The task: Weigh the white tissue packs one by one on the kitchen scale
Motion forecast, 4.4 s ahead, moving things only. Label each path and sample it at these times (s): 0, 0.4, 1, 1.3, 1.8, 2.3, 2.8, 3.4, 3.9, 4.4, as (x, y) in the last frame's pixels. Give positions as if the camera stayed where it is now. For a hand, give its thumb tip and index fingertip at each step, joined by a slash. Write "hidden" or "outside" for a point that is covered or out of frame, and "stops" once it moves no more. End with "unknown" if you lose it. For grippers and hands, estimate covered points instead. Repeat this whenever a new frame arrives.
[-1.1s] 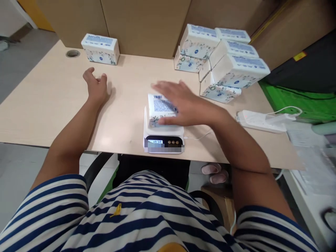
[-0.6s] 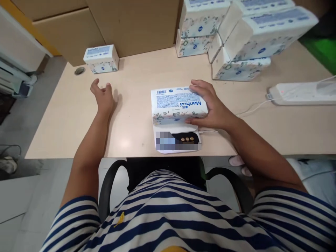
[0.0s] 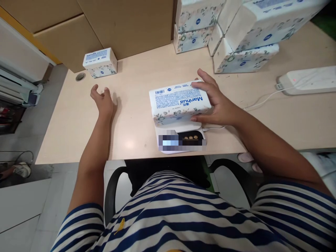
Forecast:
white Manhua tissue pack: (180, 104) (180, 102) (180, 102) (180, 102) (180, 102) (180, 102) (180, 102) (180, 102) (171, 103) (87, 54)
left hand: (106, 85)/(98, 85) (106, 85)/(98, 85) (105, 88)/(99, 85) (105, 89)/(99, 85) (106, 89)/(99, 84) (106, 89)/(99, 84) (106, 90)/(99, 85) (106, 90)/(99, 85) (107, 91)/(98, 86) (103, 95)/(98, 92)
right hand: (190, 123)/(189, 83) (191, 127)/(199, 71) (198, 125)/(214, 61) (197, 124)/(213, 58) (199, 124)/(216, 55) (198, 125)/(217, 55) (199, 126)/(214, 58) (198, 125)/(216, 58) (182, 116)/(187, 64) (86, 58)/(91, 23)

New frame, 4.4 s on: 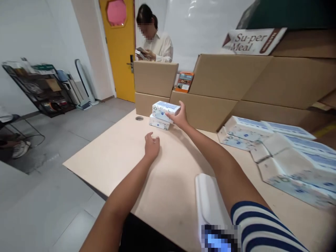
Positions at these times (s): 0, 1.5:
right hand: (164, 113)/(178, 100) (224, 118)/(230, 112)

